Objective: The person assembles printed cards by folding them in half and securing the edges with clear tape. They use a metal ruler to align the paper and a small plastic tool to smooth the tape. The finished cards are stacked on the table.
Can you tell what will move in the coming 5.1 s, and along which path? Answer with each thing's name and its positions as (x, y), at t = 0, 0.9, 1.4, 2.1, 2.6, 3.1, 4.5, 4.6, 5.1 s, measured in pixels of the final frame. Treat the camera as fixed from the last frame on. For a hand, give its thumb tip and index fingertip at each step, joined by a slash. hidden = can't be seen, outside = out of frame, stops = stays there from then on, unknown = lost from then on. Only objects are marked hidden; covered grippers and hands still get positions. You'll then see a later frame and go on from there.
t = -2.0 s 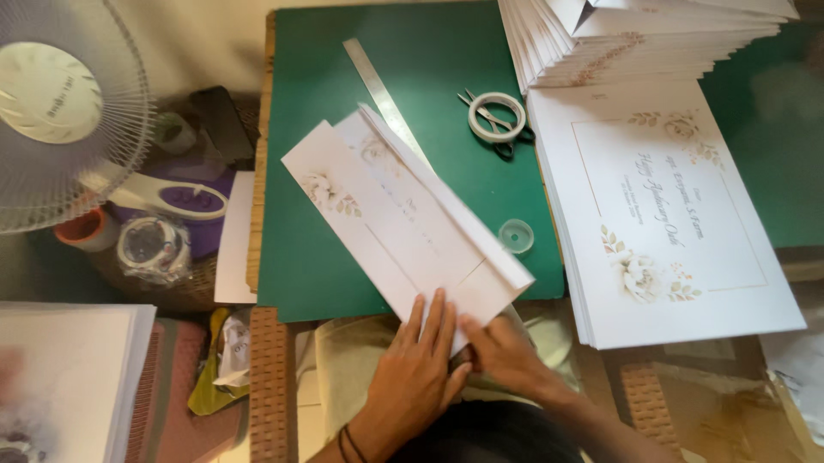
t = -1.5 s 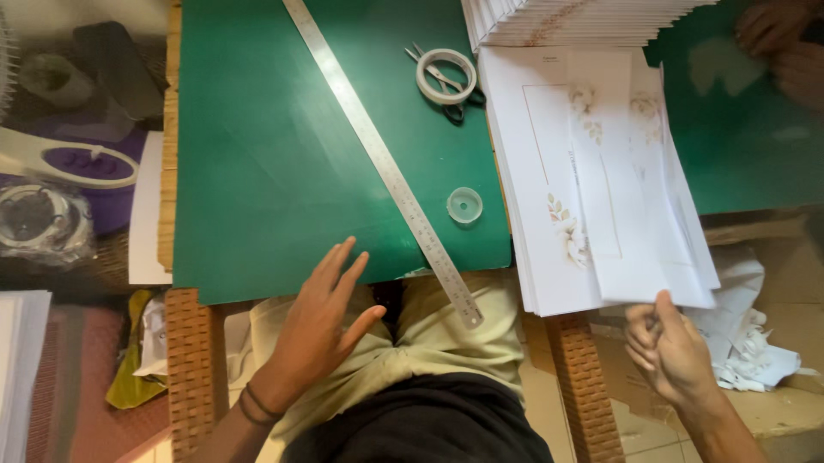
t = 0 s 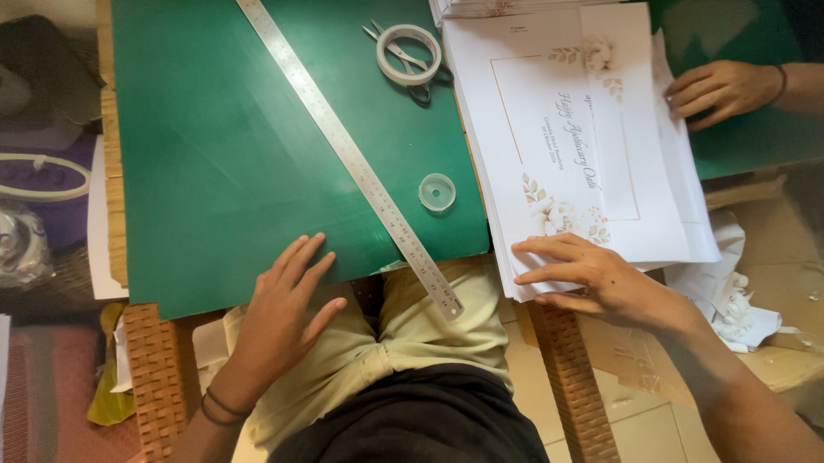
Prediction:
pair of large white sheets with floral print: (560, 148) (669, 201) (208, 303) (188, 329) (190, 312) (257, 267) stops
white tape roll: (408, 54) (408, 54) (408, 54) (304, 108) (399, 184) (370, 312) (442, 267) (443, 270) (448, 286)
right hand: (541, 306)/(517, 281) (515, 266)/(505, 244) (408, 247)/(393, 214) (353, 154)/(357, 149) (415, 223)/(408, 211) (402, 339)/(394, 334) (433, 290)/(423, 269) (434, 287)/(422, 268) (441, 282)/(427, 269)

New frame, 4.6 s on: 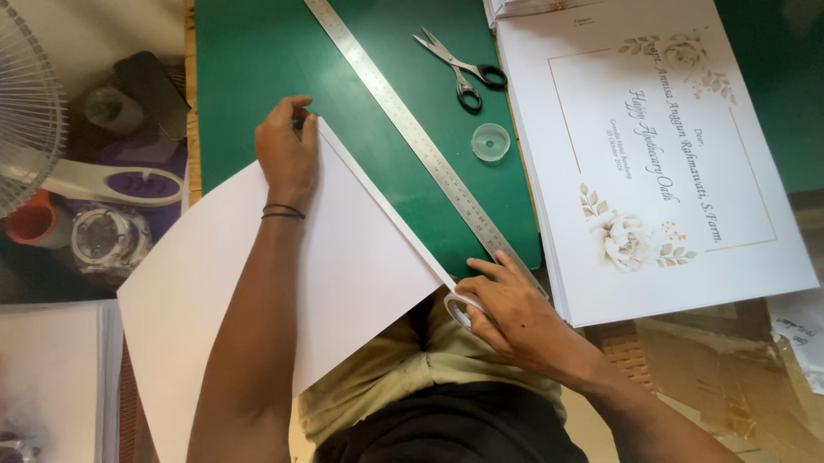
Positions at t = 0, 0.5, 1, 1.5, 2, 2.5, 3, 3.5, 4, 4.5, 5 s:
pair of large white sheets with floral print: (303, 283) (303, 283) (303, 283) (303, 283) (303, 283) (237, 320) (238, 311) (235, 321) (226, 323) (219, 323) (226, 323)
white tape roll: (469, 314) (474, 332) (471, 333) (465, 329) (456, 339) (399, 361) (400, 320) (396, 311) (385, 286) (383, 306) (380, 304)
black-handled scissors: (460, 67) (460, 67) (460, 67) (460, 67) (460, 67) (460, 67) (450, 99) (475, 200) (486, 250) (487, 254) (504, 236)
left hand: (314, 116)/(311, 103) (313, 117)/(303, 108) (318, 111)/(294, 102) (316, 110)/(299, 103) (414, 278)/(426, 256) (428, 301)/(438, 280) (432, 279)/(428, 274) (428, 266)/(422, 267) (417, 242)/(421, 254) (419, 253)/(423, 261) (416, 252)/(419, 264)
right hand: (470, 314)/(459, 293) (478, 309)/(465, 293) (472, 312)/(460, 300) (463, 310)/(455, 294) (458, 314)/(450, 293) (452, 229)/(449, 198) (476, 122)/(460, 91) (506, 214)/(476, 186) (522, 238)/(485, 232) (524, 243)/(483, 238) (553, 213)/(507, 204)

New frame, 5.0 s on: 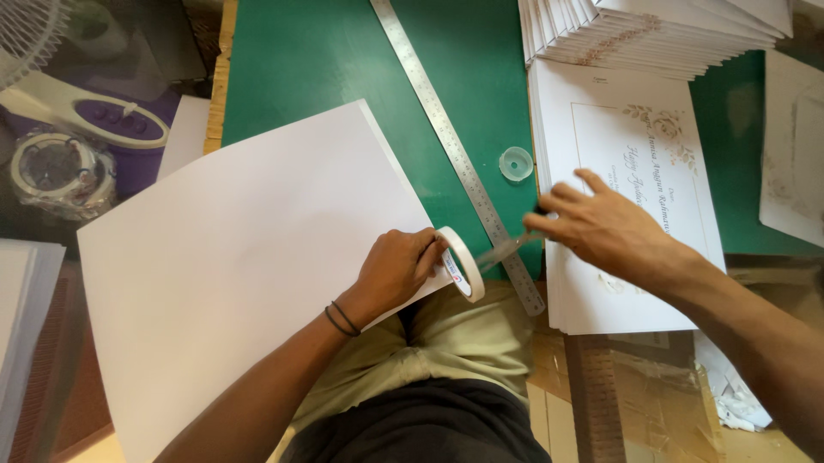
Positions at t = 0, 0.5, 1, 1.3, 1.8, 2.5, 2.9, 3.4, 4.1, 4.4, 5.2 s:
pair of large white sheets with floral print: (251, 270) (272, 262) (269, 257) (285, 259) (306, 249) (353, 238) (353, 238) (353, 238) (353, 238) (353, 238) (276, 260)
white tape roll: (460, 264) (473, 352) (492, 280) (515, 269) (461, 278) (477, 304) (490, 313) (490, 318) (490, 317) (483, 316) (460, 294)
black-handled scissors: (518, 243) (485, 96) stops
left hand: (443, 241)/(439, 254) (454, 328)/(438, 317) (454, 290)/(454, 248) (444, 287)/(458, 261) (422, 275)/(430, 242) (352, 95)/(350, 97) (362, 91)/(358, 94) (361, 91)/(355, 97) (361, 93)/(343, 79) (365, 94)/(351, 85) (435, 275)/(442, 254)
right hand: (568, 229)/(528, 214) (496, 122)/(505, 100) (489, 309)/(486, 327) (480, 308)/(472, 283) (463, 321)/(452, 306) (471, 319)/(470, 285) (476, 306)/(467, 290) (478, 302)/(470, 293) (478, 303)/(468, 294) (463, 307)/(458, 290) (484, 241)/(482, 219)

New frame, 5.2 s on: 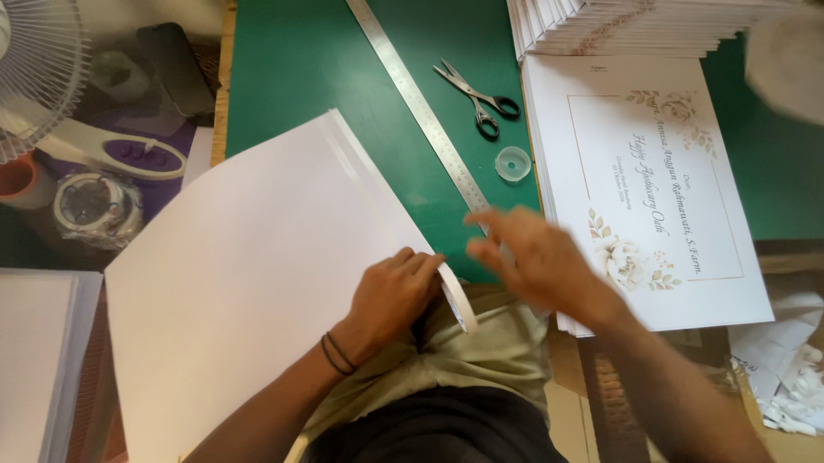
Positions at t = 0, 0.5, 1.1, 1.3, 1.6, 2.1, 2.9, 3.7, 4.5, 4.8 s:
pair of large white sheets with floral print: (264, 277) (243, 253) (229, 262) (229, 261) (230, 262) (229, 266) (251, 259) (273, 240) (280, 267) (336, 257)
white tape roll: (456, 297) (444, 283) (444, 255) (444, 261) (444, 257) (452, 293) (468, 108) (492, 99) stops
black-handled scissors: (478, 99) (465, 108) (470, 199) (476, 229) (472, 257) (494, 121) (491, 93) stops
left hand: (434, 280)/(439, 259) (427, 259)/(419, 257) (422, 243)/(413, 261) (422, 246)/(412, 255) (421, 243)/(409, 254) (428, 277)/(420, 268) (393, 286)/(373, 220) (148, 269)/(168, 244) (176, 361)/(177, 354) (150, 340)/(120, 308)
right hand: (476, 242)/(475, 220) (483, 130)/(481, 105) (501, 216)/(474, 189) (510, 230)/(479, 214) (514, 250)/(484, 238) (504, 146)/(504, 113) (456, 148)/(471, 150) (426, 194)/(420, 172) (365, 319)/(338, 330) (444, 215)/(432, 205)

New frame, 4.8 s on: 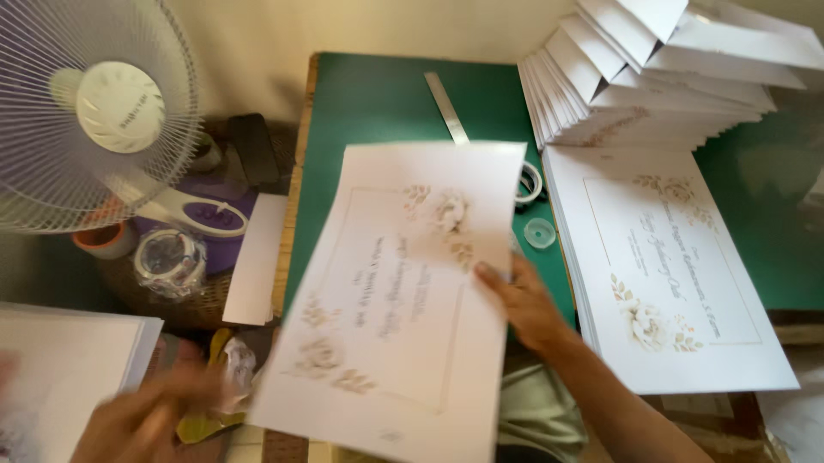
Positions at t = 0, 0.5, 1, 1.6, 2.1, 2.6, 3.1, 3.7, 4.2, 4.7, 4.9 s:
pair of large white sheets with floral print: (399, 302) (443, 288) (488, 333) (500, 321) (407, 328) (421, 320) (427, 327) (422, 340) (420, 332) stops
left hand: (202, 385)/(176, 354) (304, 277)/(284, 244) (274, 340)/(237, 314) (273, 303)/(249, 284) (300, 205)/(296, 196) (332, 206)/(320, 192) (355, 207)/(358, 201) (324, 243)/(310, 219) (335, 249)/(317, 223) (343, 249)/(318, 220) (343, 248)/(320, 221)
right hand: (476, 274)/(464, 266) (574, 287)/(560, 273) (743, 288)/(711, 257) (768, 274)/(723, 242) (422, 180)/(433, 188) (377, 194)/(375, 192) (372, 212)/(371, 205) (448, 205)/(460, 208) (333, 219)/(325, 212) (315, 203)/(315, 194) (318, 196)/(319, 188)

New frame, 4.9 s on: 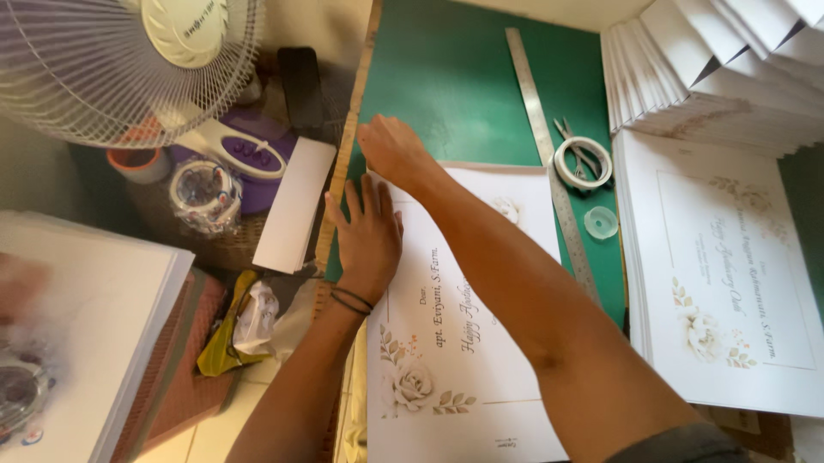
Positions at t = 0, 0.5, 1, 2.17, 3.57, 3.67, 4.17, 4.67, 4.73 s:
right hand: (372, 152)/(376, 144) (370, 166)/(372, 162) (374, 158)/(382, 156) unknown

